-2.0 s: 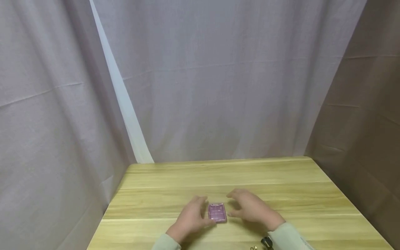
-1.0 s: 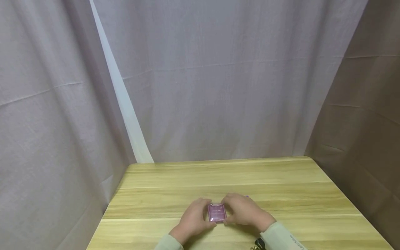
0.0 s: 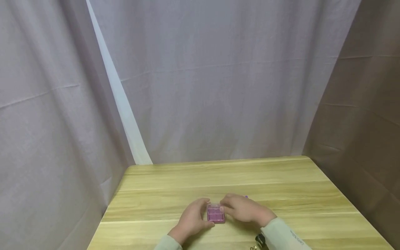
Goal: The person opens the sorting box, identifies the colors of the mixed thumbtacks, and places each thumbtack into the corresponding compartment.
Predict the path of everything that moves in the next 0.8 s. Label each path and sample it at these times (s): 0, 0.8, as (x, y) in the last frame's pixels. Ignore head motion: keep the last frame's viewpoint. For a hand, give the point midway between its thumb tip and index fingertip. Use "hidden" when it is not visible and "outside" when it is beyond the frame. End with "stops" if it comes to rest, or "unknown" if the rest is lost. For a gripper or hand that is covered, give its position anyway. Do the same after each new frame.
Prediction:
right hand: (226, 206) (227, 197)

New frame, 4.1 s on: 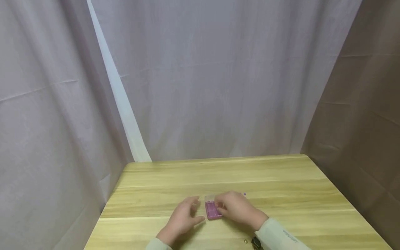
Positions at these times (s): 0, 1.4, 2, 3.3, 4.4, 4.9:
gold thumbtack: (253, 243) (253, 243) (253, 241) (221, 209) (220, 214) (220, 214)
right hand: (224, 208) (260, 231) (259, 237) (227, 208) (243, 208) (258, 239)

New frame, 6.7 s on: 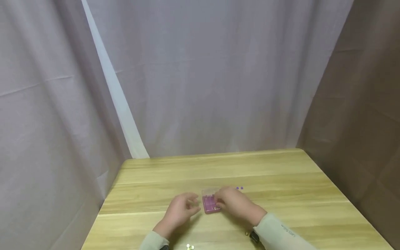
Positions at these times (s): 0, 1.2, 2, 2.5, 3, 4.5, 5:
gold thumbtack: (246, 233) (246, 233) (246, 233) (245, 234) (245, 233) (216, 204) (216, 204)
left hand: (205, 202) (207, 201) (204, 200) (204, 202) (203, 201) (200, 222) (196, 237)
right hand: (222, 205) (223, 206) (259, 234) (258, 238) (253, 232) (233, 195) (247, 188)

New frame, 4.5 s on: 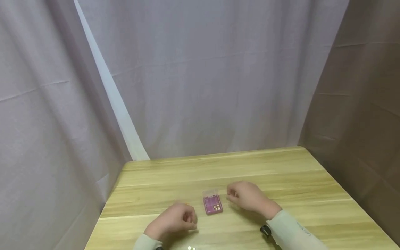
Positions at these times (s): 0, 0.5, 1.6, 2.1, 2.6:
silver thumbtack: (189, 248) (189, 248) (190, 241) stops
left hand: (202, 224) (197, 239) (196, 237) (194, 237) (195, 233)
right hand: (235, 196) (248, 188) (253, 192) stops

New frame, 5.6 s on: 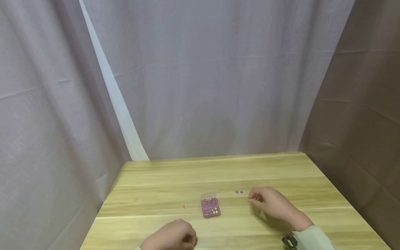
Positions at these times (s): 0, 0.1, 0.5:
silver thumbtack: (191, 245) (192, 244) (194, 237)
left hand: (199, 246) (199, 244) (202, 237)

